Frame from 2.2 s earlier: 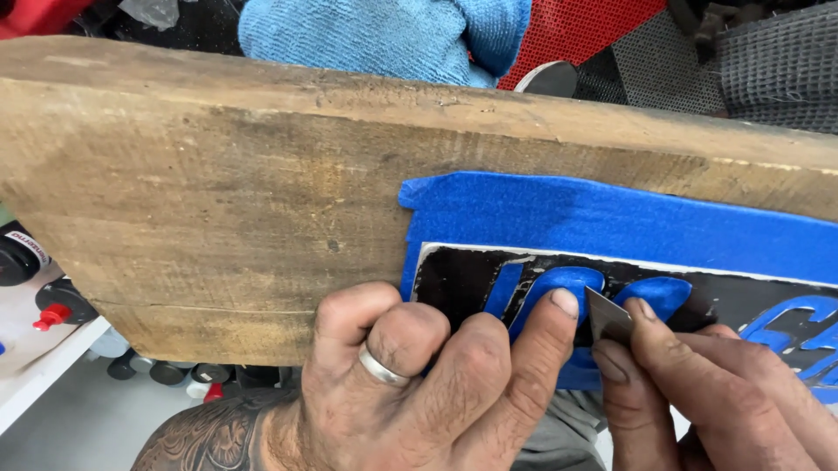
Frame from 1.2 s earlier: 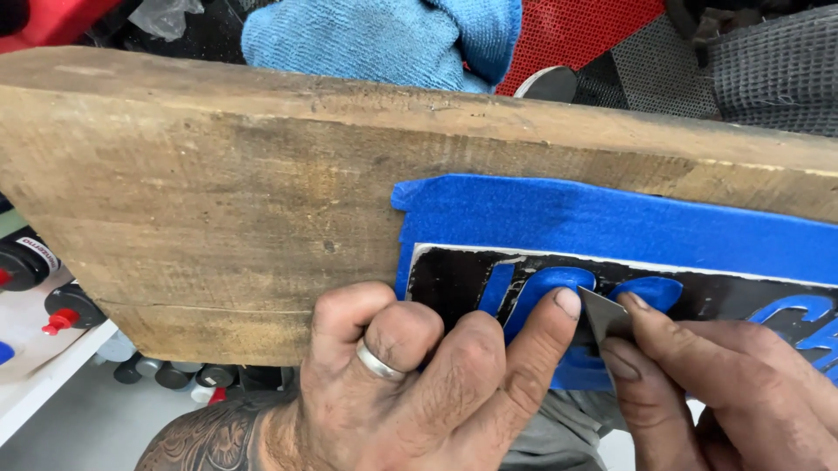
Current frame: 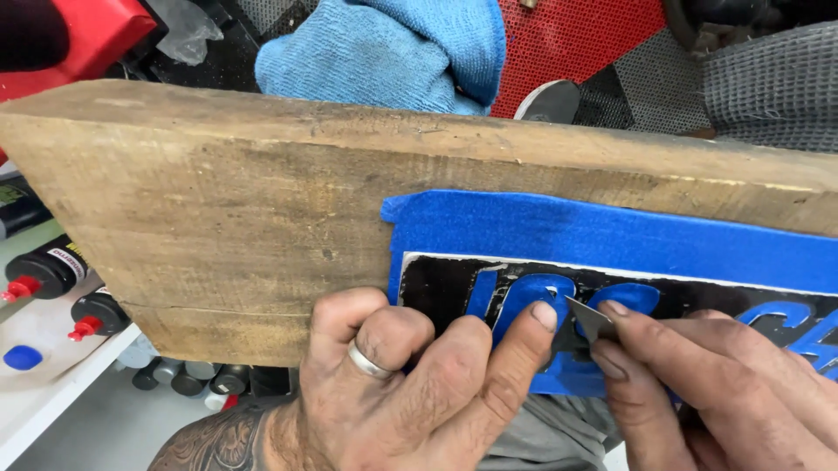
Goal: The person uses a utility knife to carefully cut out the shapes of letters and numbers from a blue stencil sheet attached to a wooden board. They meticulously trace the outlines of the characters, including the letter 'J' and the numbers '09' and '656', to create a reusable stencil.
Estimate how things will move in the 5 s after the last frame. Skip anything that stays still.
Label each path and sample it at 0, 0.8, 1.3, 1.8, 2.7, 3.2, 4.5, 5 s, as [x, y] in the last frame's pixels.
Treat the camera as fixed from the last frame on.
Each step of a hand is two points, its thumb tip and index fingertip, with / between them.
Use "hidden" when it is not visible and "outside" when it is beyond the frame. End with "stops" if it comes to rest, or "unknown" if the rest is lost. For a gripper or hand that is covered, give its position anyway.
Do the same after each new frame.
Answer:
utility knife blade: [588, 321] [622, 312] [592, 316] [564, 311] [558, 309] [551, 305] [574, 318] [584, 326]
black license plate masked with blue tape: [621, 288] [618, 289] [615, 282] [592, 274] [595, 275] [610, 277] [624, 285] [640, 288]
left hand: [518, 345]/[543, 310] [500, 348]/[556, 289] [505, 335]/[545, 297] [502, 323]/[532, 293] [498, 326]/[535, 296] [505, 321]/[538, 292] [505, 334]/[547, 289] [505, 348]/[554, 289]
right hand: [605, 333]/[617, 312] [638, 345]/[663, 305] [626, 344]/[625, 309] [599, 335]/[599, 309] [590, 332]/[584, 306] [591, 314]/[572, 293] [599, 336]/[587, 306] [600, 358]/[599, 314]

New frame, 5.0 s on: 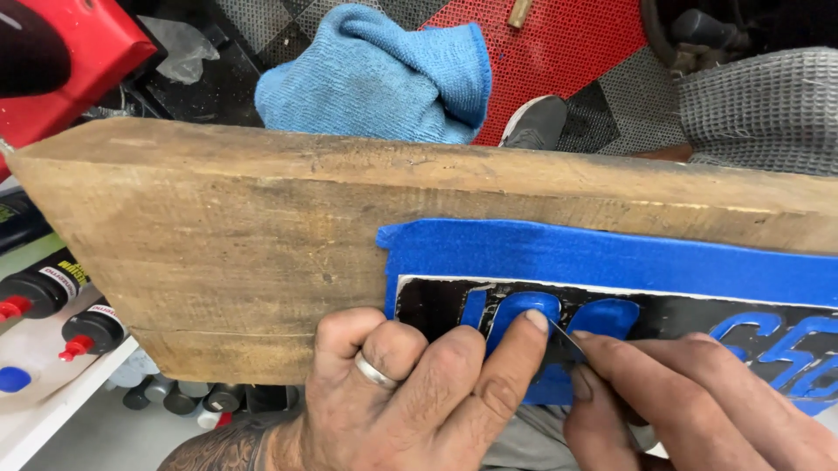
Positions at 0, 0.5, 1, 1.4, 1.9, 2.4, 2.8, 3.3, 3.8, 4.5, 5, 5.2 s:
utility knife blade: [570, 340] [611, 347] [571, 332] [565, 326] [560, 334] [559, 329] [558, 331] [557, 331] [594, 332] [567, 329] [558, 333] [554, 336]
black license plate masked with blue tape: [615, 309] [608, 313] [599, 307] [588, 303] [596, 303] stops
left hand: [493, 367]/[539, 309] [505, 360]/[541, 313] [521, 352]/[522, 323] [485, 400]/[528, 315] [482, 360]/[530, 314] [480, 369]/[529, 318] [478, 370]/[532, 316] [485, 351]/[532, 316] [492, 358]/[537, 308] [498, 361]/[529, 316] [502, 354]/[530, 318] [471, 364]/[525, 324]
right hand: [586, 371]/[584, 329] [625, 366]/[636, 336] [582, 337]/[593, 324] [578, 343]/[587, 316] [573, 351]/[578, 323] [577, 346]/[577, 325] [573, 353]/[578, 324] [578, 349]/[577, 320] [608, 353]/[623, 321] [575, 356]/[586, 323] [577, 357]/[572, 322] [573, 361]/[572, 329]

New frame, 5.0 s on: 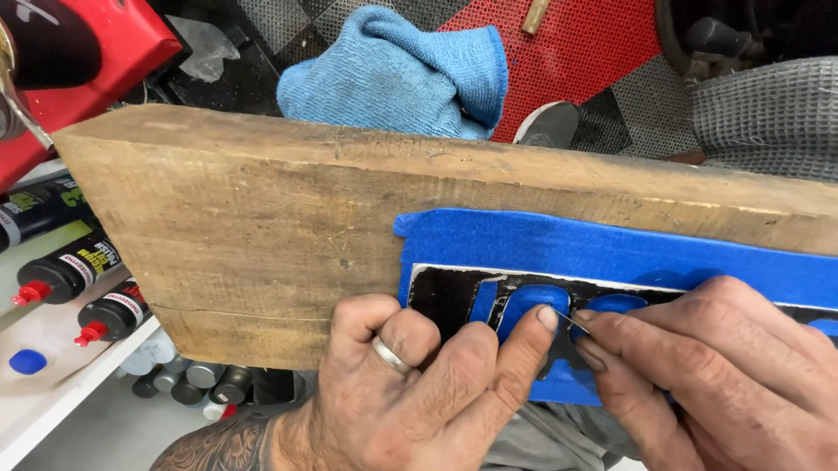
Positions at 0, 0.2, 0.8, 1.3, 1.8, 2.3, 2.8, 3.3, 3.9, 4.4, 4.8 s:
utility knife blade: [574, 323] [570, 326] [576, 321] [576, 332] [581, 321] [581, 330] [576, 348] [633, 340] [628, 332] [628, 336] [630, 344]
black license plate masked with blue tape: [623, 296] [620, 293] [622, 293] [621, 294] [627, 293] [632, 295] [636, 297] [631, 310] [629, 322] [637, 321] [642, 323]
left hand: [519, 340]/[548, 306] [489, 348]/[542, 313] [505, 348]/[548, 305] [507, 341]/[545, 318] [504, 351]/[554, 305] [513, 340]/[549, 311] [505, 357]/[546, 329] [542, 323]/[546, 320] [547, 328]/[534, 324] [566, 335]/[550, 343] [514, 374]/[543, 341]
right hand: [592, 348]/[588, 313] [589, 351]/[588, 320] [591, 341]/[593, 310] [590, 346]/[599, 321] [591, 338]/[601, 313] [586, 345]/[593, 320] [601, 357]/[603, 332] [659, 353]/[665, 339] [645, 342]/[663, 328] [645, 345]/[658, 329] [654, 356]/[660, 336]

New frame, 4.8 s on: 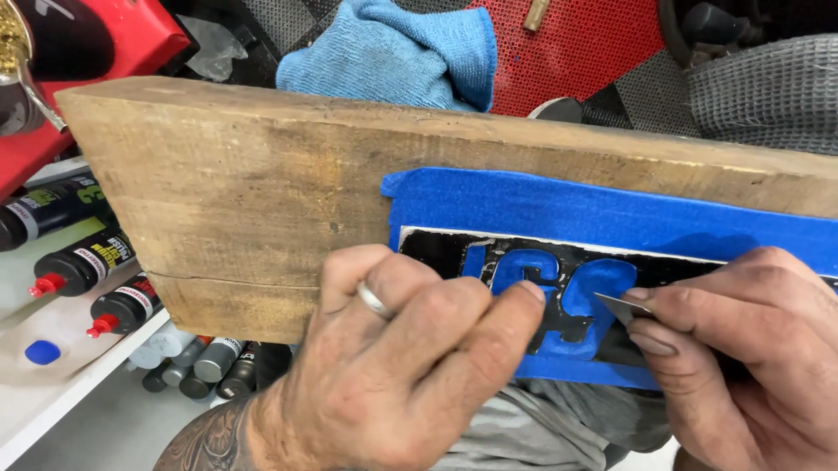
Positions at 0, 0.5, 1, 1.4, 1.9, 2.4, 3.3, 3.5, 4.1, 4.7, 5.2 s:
utility knife blade: [621, 309] [613, 327] [761, 414] [735, 420] [690, 395] [590, 315] [576, 304] [574, 304] [548, 326] [556, 330] [566, 325]
black license plate masked with blue tape: [623, 268] [578, 262] [557, 289] [649, 303] [678, 239] [541, 258] [537, 249] [537, 253] [617, 221] [658, 206] [597, 243]
left hand: [498, 323]/[528, 294] [471, 320]/[476, 294] [481, 315]/[509, 271] [467, 369]/[540, 263] [597, 461]/[479, 285] [468, 425]/[480, 301] [475, 360]/[480, 294] [472, 393]/[482, 292] [504, 406]/[508, 289] [533, 380]/[525, 280] [502, 336]/[498, 300]
right hand: [644, 319]/[651, 300] [627, 345]/[634, 315] [782, 403]/[748, 410] [776, 419]/[784, 406] [723, 390]/[750, 387] [592, 332]/[623, 315] [575, 325]/[612, 308] [573, 326]/[607, 311] [553, 333]/[560, 309] [593, 337]/[587, 298] unknown

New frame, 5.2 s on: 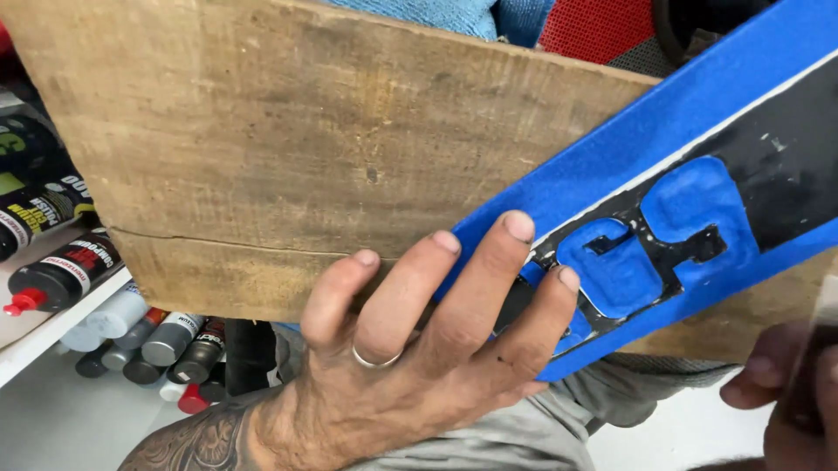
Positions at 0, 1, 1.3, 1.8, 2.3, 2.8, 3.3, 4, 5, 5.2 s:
utility knife blade: [596, 301] [614, 291] [620, 289] [619, 291] [613, 288] stops
black license plate masked with blue tape: [687, 203] [653, 210] [657, 208] [658, 208] [656, 211] [642, 218] stops
left hand: [556, 311]/[556, 270] [559, 284]/[553, 260] [557, 285]/[555, 257] [550, 287]/[550, 253] [544, 298]/[548, 253] [539, 288]/[543, 252] [541, 306]/[547, 251] [541, 331]/[545, 249] [547, 326]/[545, 248] [547, 322]/[544, 249]

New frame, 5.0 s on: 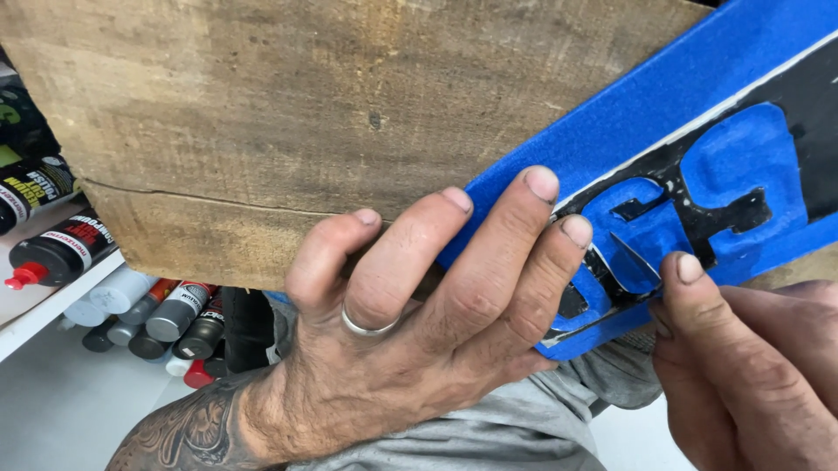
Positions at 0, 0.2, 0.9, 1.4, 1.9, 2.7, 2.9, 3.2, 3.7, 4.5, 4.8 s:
utility knife blade: [638, 260] [637, 261] [698, 286] [769, 320] [733, 310] [729, 270] [687, 255] [675, 255] [667, 255] [669, 267] [670, 269]
black license plate masked with blue tape: [697, 173] [695, 172] [700, 169] [687, 197] [695, 190] [703, 178] [699, 168] [690, 165] [709, 175] [720, 184] [724, 184]
left hand: [568, 299]/[568, 211] [568, 294]/[568, 212] [576, 284]/[576, 215] [579, 268]/[591, 242] [605, 254]/[638, 217] [582, 275]/[601, 229] [578, 265]/[596, 229] [576, 262]/[594, 226] [583, 264]/[606, 228] [589, 264]/[609, 233] [587, 263]/[611, 234]
right hand: [679, 317]/[681, 260] [677, 316]/[680, 262] [713, 332]/[735, 277] [760, 355]/[764, 315] [731, 342]/[769, 313] [742, 315]/[772, 291] [705, 303]/[734, 271] [692, 302]/[720, 270] [690, 304]/[717, 272] [693, 309]/[714, 283] [702, 314]/[720, 284]

